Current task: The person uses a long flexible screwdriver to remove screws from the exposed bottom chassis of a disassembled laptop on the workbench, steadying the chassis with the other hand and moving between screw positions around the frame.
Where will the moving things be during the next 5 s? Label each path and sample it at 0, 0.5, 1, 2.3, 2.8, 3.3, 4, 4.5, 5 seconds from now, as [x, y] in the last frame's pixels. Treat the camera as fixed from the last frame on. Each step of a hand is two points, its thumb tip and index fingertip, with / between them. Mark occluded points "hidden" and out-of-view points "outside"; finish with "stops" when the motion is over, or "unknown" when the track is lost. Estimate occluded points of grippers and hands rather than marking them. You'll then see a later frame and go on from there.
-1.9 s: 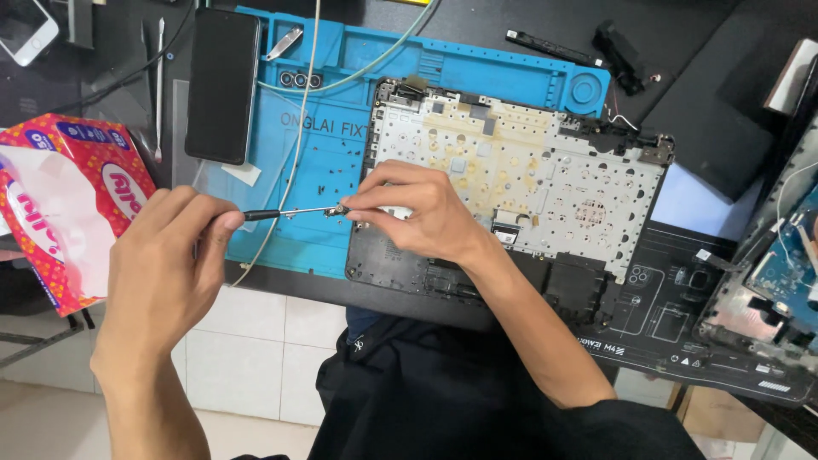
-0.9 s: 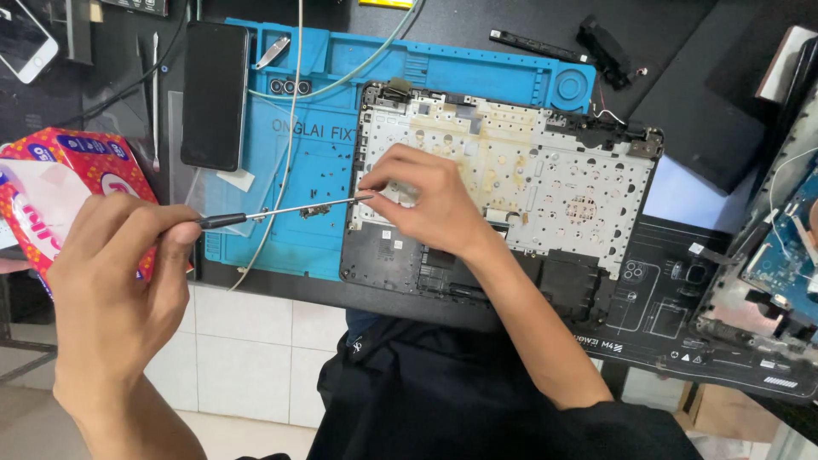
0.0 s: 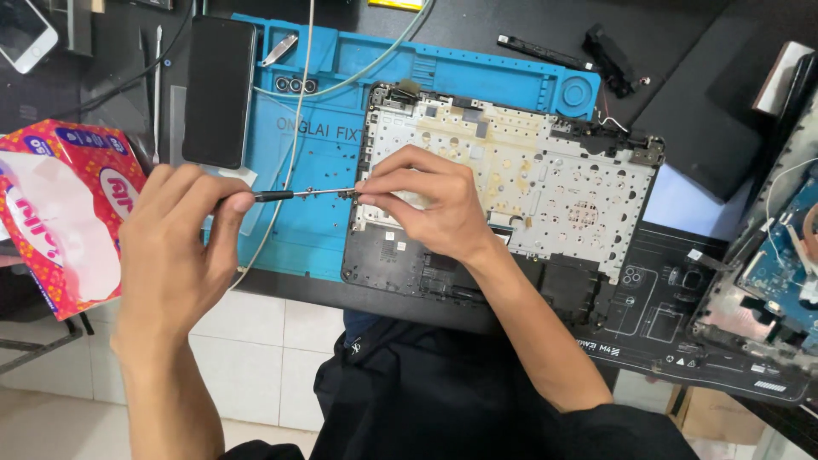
black-handled precision screwdriver: [291, 194] [322, 185] [308, 183] [346, 84] [367, 79] [378, 79] [386, 77] [385, 72] [310, 122]
left hand: [246, 193]/[237, 201] [277, 180]/[270, 182] [262, 177]/[255, 178] [308, 98]/[293, 98] [332, 75]/[330, 78] [341, 78]/[332, 73] [344, 70]/[348, 61] [336, 58]/[353, 43] [264, 113]/[250, 112]
right hand: [368, 201]/[362, 187] [413, 181]/[413, 172] [418, 187]/[426, 175] [407, 194]/[405, 149] [409, 194]/[406, 152] [410, 196]/[409, 152] [412, 196]/[409, 154] [412, 195]/[408, 152] [385, 179]/[391, 133]

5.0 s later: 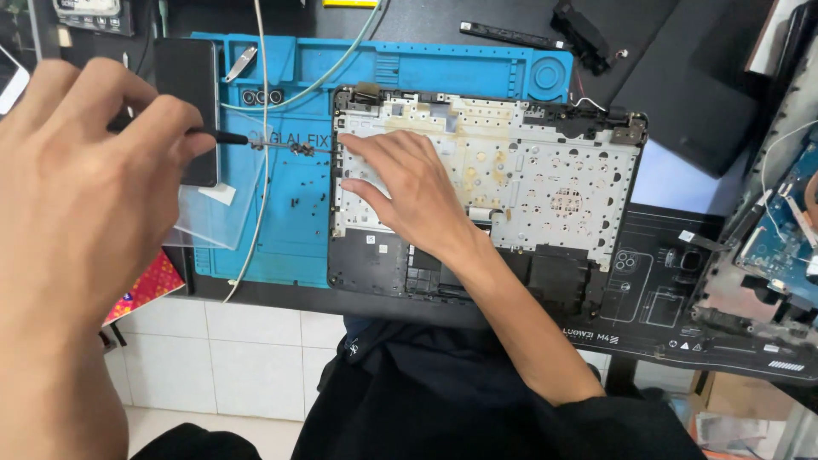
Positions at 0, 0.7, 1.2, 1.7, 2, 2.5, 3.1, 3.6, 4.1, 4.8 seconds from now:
black-handled precision screwdriver: [245, 141] [168, 194] [193, 220] [220, 223] [244, 217] [257, 213] [246, 127] [268, 104] [286, 95] [318, 86]
left hand: [195, 138]/[178, 139] [114, 217]/[100, 243] [153, 232]/[148, 258] [173, 230]/[173, 253] [197, 220]/[199, 242] [212, 216]/[210, 233] [206, 155]/[183, 160] [232, 130]/[206, 131] [262, 116]/[241, 100] [269, 84]/[275, 64]
right hand: [346, 185]/[345, 138] [299, 200]/[312, 187] [307, 188]/[299, 161] [327, 200]/[309, 161] [347, 190]/[339, 170] [359, 184]/[357, 174] [359, 172]/[354, 128] [357, 182]/[350, 133] stops

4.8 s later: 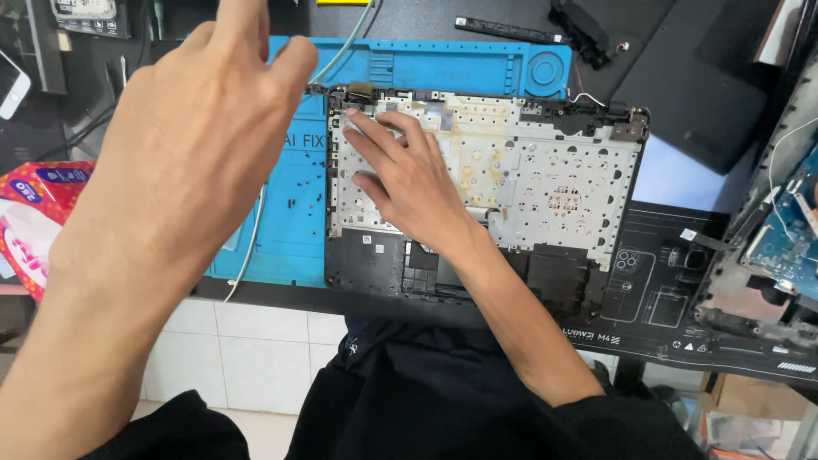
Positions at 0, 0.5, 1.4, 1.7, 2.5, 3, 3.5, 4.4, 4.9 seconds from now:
black-handled precision screwdriver: [308, 88] [299, 86] [201, 188] [174, 212] [228, 212] [239, 208] [221, 194] [253, 177] [255, 101]
left hand: [257, 87]/[262, 67] [251, 92]/[252, 81] [156, 188]/[138, 191] [128, 224]/[112, 227] [194, 212]/[170, 218] [209, 208]/[188, 210] [170, 197]/[158, 211] [227, 189]/[183, 192] [215, 123]/[189, 118]
right hand: [358, 183]/[348, 133] [358, 183]/[349, 134] [319, 187]/[321, 177] [293, 211]/[293, 191] [307, 202]/[301, 192] [320, 190]/[312, 186] [354, 172]/[354, 159] [353, 171]/[350, 158] [346, 189]/[333, 138]

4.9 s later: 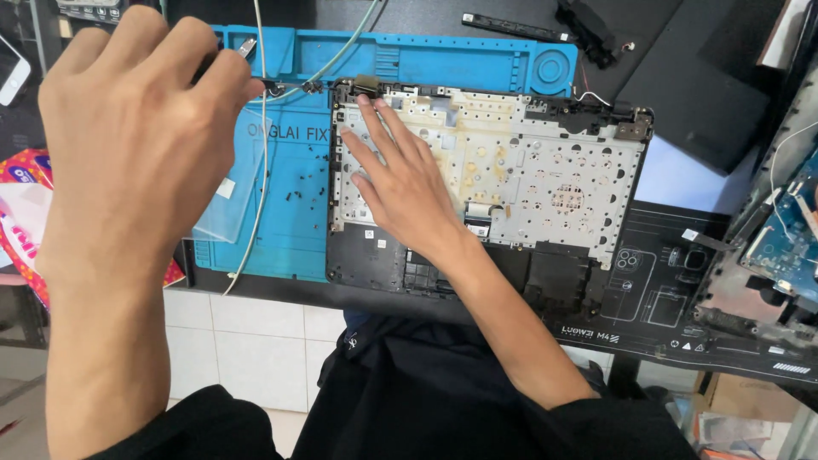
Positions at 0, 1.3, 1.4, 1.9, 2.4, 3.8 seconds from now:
black-handled precision screwdriver: [270, 86] [301, 72] [313, 78] [312, 73] [307, 71] [291, 67]
left hand: [230, 107]/[205, 101] [257, 69]/[255, 50] [296, 74]/[234, 63] [273, 77]/[274, 53] [292, 72]/[247, 50] [281, 50]/[232, 47]

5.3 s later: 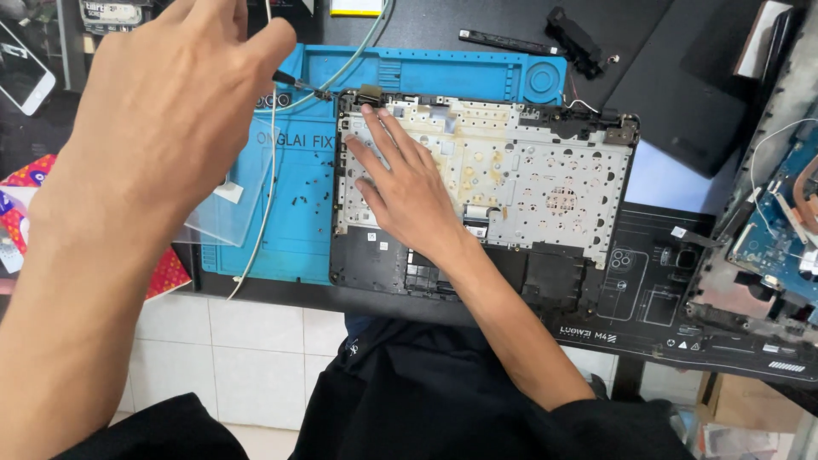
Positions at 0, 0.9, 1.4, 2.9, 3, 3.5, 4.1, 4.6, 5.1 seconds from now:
black-handled precision screwdriver: [293, 82] [204, 174] [210, 190] [239, 166] [244, 168] [270, 145] [280, 96] [297, 86] [323, 88]
left hand: [258, 69]/[254, 50] [167, 164]/[141, 172] [163, 186]/[148, 189] [184, 159]/[161, 180] [193, 161]/[174, 175] [243, 149]/[206, 160] [260, 101]/[232, 102] [310, 94]/[245, 70] [307, 87]/[249, 77]
right hand: [358, 185]/[347, 139] [320, 185]/[318, 175] [294, 217]/[282, 174] [361, 165]/[354, 152] [361, 168]/[358, 154] [355, 174]/[360, 127] [351, 188]/[344, 146] stops

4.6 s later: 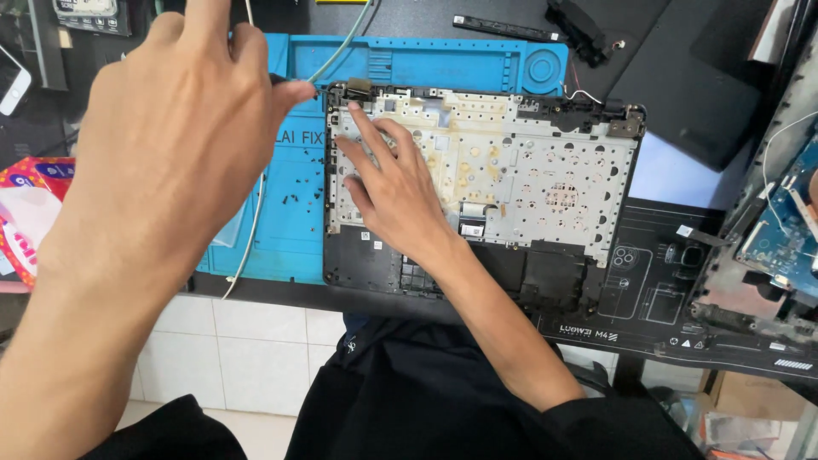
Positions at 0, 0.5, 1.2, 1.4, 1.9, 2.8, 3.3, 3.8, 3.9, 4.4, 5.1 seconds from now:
black-handled precision screwdriver: [284, 82] [312, 83] [302, 81] [306, 81] [294, 124] [421, 177] [430, 185] [440, 189] [442, 190] [448, 192] [459, 167]
left hand: [298, 91]/[226, 66] [294, 83]/[232, 73] [284, 84]/[238, 75] [265, 88]/[252, 82] [265, 122]/[223, 119] [382, 178]/[377, 158] [389, 186]/[390, 164] [371, 185]/[407, 166] [374, 186]/[411, 167] [396, 192]/[426, 174] [422, 174]/[413, 162]
right hand: [350, 184]/[341, 142] [351, 184]/[343, 142] [352, 185]/[343, 142] [351, 184]/[342, 142] [375, 167]/[394, 100] [460, 205]/[467, 182] [455, 207]/[465, 181] [454, 208]/[450, 182] [453, 209]/[449, 183] [463, 204]/[463, 191] [600, 163]/[598, 160]

